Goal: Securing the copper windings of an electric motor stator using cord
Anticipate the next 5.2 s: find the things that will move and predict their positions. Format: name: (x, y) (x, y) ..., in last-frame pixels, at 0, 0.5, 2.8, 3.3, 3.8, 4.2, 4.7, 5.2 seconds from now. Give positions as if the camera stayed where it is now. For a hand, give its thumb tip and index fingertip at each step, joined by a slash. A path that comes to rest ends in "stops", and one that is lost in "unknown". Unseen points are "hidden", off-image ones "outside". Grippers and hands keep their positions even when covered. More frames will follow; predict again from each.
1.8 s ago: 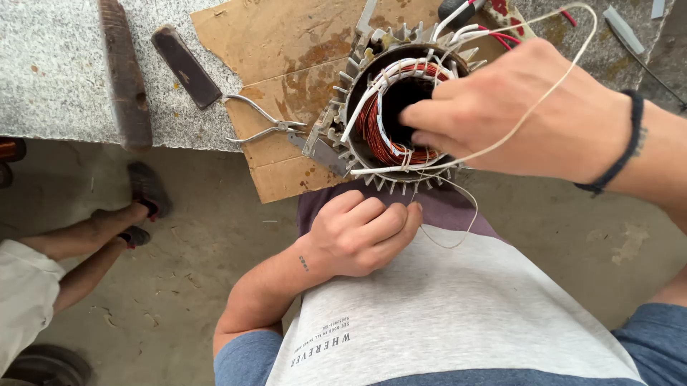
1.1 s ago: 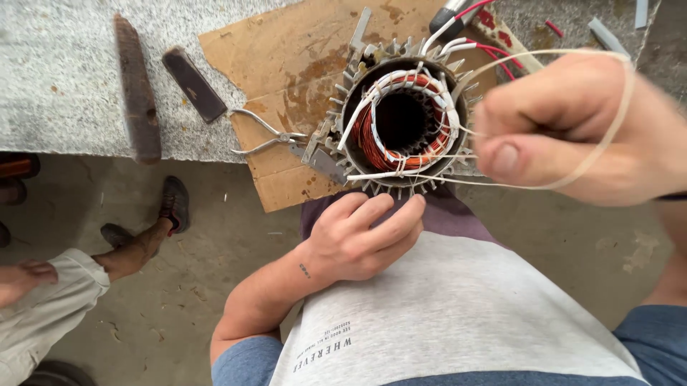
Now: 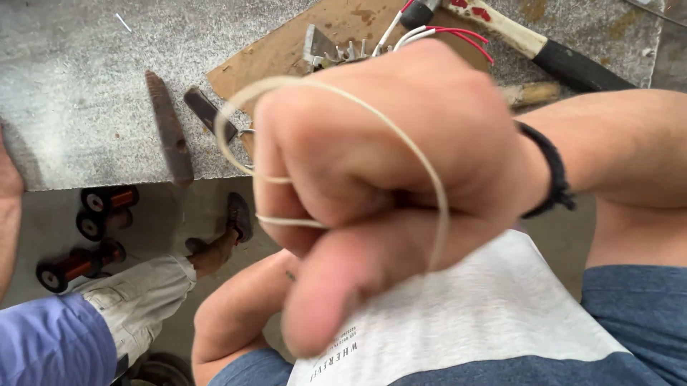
white lacing cord: (392, 127) (332, 106) hidden (445, 129) (452, 120) (426, 89) (392, 109) (414, 62)
left hand: outside/(216, 350) (372, 185)/(354, 186) (394, 228)/(369, 204) (337, 117)/(340, 125) (338, 107)/(332, 141) (330, 122)/(336, 146) (342, 140)/(347, 157) (333, 94)/(356, 104)
right hand: (330, 182)/(384, 143) (337, 66)/(377, 71) unknown

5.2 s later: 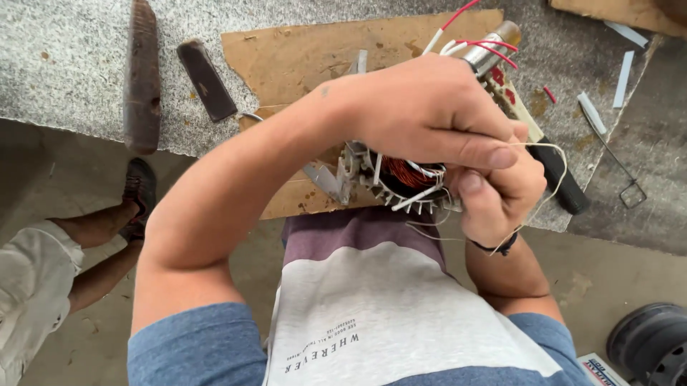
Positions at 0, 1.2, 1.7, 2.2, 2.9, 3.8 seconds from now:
white lacing cord: (558, 155) (513, 152) (501, 214) (501, 197) (484, 190) (480, 222)
left hand: (506, 166)/(476, 165) (469, 141)/(433, 142) (463, 166)/(482, 148) (455, 185)/(443, 158) (427, 180)/(442, 158) (417, 150)/(418, 157)
right hand: (477, 172)/(463, 193) (456, 168)/(465, 182) (483, 191)/(481, 201) (538, 190)/(521, 207) (507, 199)/(505, 207) (498, 271)/(491, 269)

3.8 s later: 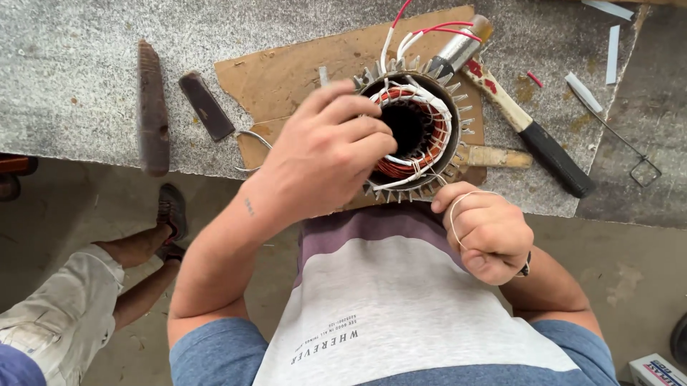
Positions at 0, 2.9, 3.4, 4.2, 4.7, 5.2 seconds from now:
white lacing cord: (453, 209) hidden hidden (476, 207) (491, 211) (490, 195)
left hand: (382, 146)/(387, 153) (417, 139)/(420, 138) (422, 136)/(438, 139) (432, 145)/(415, 141) (443, 179)/(409, 144) (450, 189)/(458, 122)

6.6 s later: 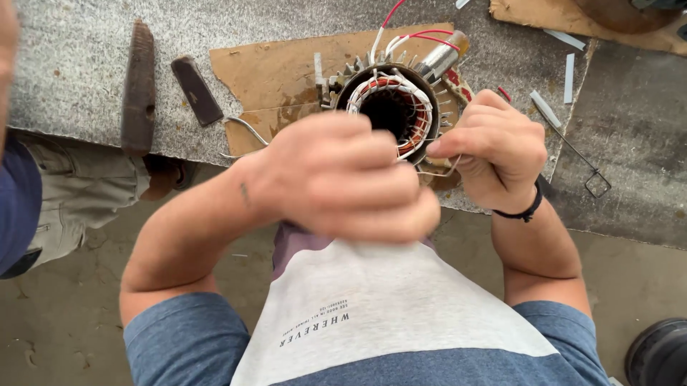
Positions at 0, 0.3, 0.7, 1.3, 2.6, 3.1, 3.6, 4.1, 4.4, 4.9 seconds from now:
white lacing cord: (445, 172) (403, 172) (416, 176) (431, 181) (450, 160) (441, 170) (441, 161) (436, 157) (337, 193) (405, 143)
left hand: (426, 205)/(424, 201) (347, 165)/(379, 116) (388, 144)/(359, 130) (405, 117)/(394, 121) (397, 155)/(396, 152) (388, 158)/(370, 175) (389, 163)/(377, 169) (387, 145)/(407, 148) (393, 135)/(400, 134) (413, 113)/(424, 93)
right hand: (461, 157)/(432, 151) (456, 165)/(432, 167) (460, 167)/(433, 171) (461, 196)/(451, 199) (492, 150)/(481, 164) (493, 160)/(476, 178) (491, 145)/(473, 162) (477, 154)/(464, 165) (462, 149)/(445, 157) (420, 146)/(411, 147)

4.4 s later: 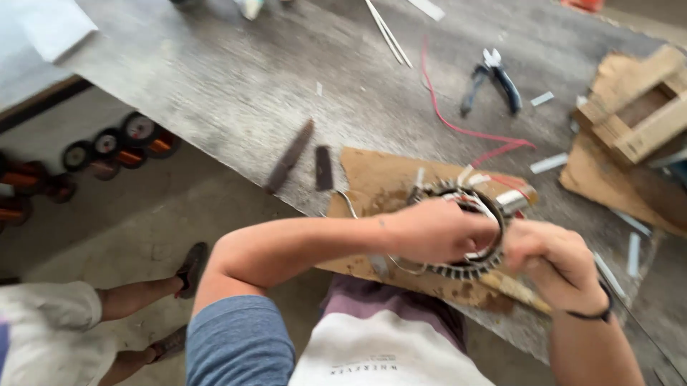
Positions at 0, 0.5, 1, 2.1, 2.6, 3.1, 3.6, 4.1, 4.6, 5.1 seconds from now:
white lacing cord: (413, 270) (483, 247) (493, 260) hidden (454, 229) (453, 242) (458, 254) (455, 258) (457, 254) (451, 249)
left hand: (470, 244)/(476, 246) (493, 229)/(506, 217) (510, 232)/(507, 224) (564, 279)/(559, 270) (436, 207)/(458, 200) (460, 255)/(452, 247) (460, 250)/(459, 251) (463, 250)/(463, 255) (462, 249)/(462, 249) (462, 236)/(455, 246)
right hand: (530, 262)/(513, 269) (495, 252)/(486, 252) (526, 268)/(508, 271) (476, 263)/(465, 248) (466, 263)/(468, 266) (458, 250)/(463, 255) (471, 256)/(452, 223) (490, 271)/(496, 276) (487, 261)/(505, 275) (469, 264)/(484, 276)

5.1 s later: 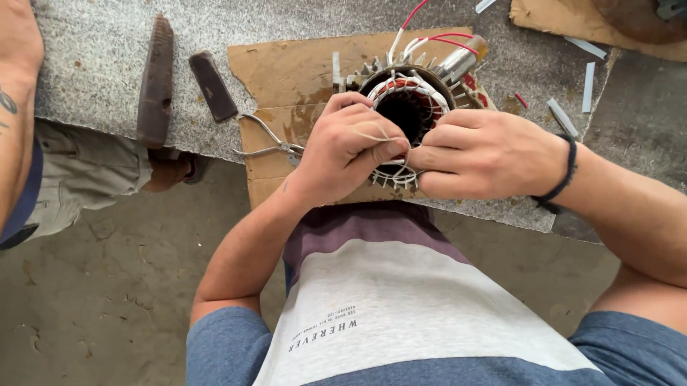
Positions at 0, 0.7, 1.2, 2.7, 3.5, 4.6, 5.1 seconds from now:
white lacing cord: (395, 159) (397, 154) (399, 149) (404, 140) (393, 172) (415, 149) (439, 164)
left hand: (405, 140)/(399, 152) (400, 135)/(399, 151) (395, 133)/(397, 147) (407, 127)/(402, 149) (429, 187)/(419, 200) (379, 150)/(384, 159) (429, 169)/(424, 184)
right hand: (419, 173)/(439, 179) (441, 160)/(424, 159) (432, 149)/(438, 154) (418, 169)/(431, 169) (431, 150)/(429, 150) (414, 147)/(419, 151) (417, 155)/(418, 147)

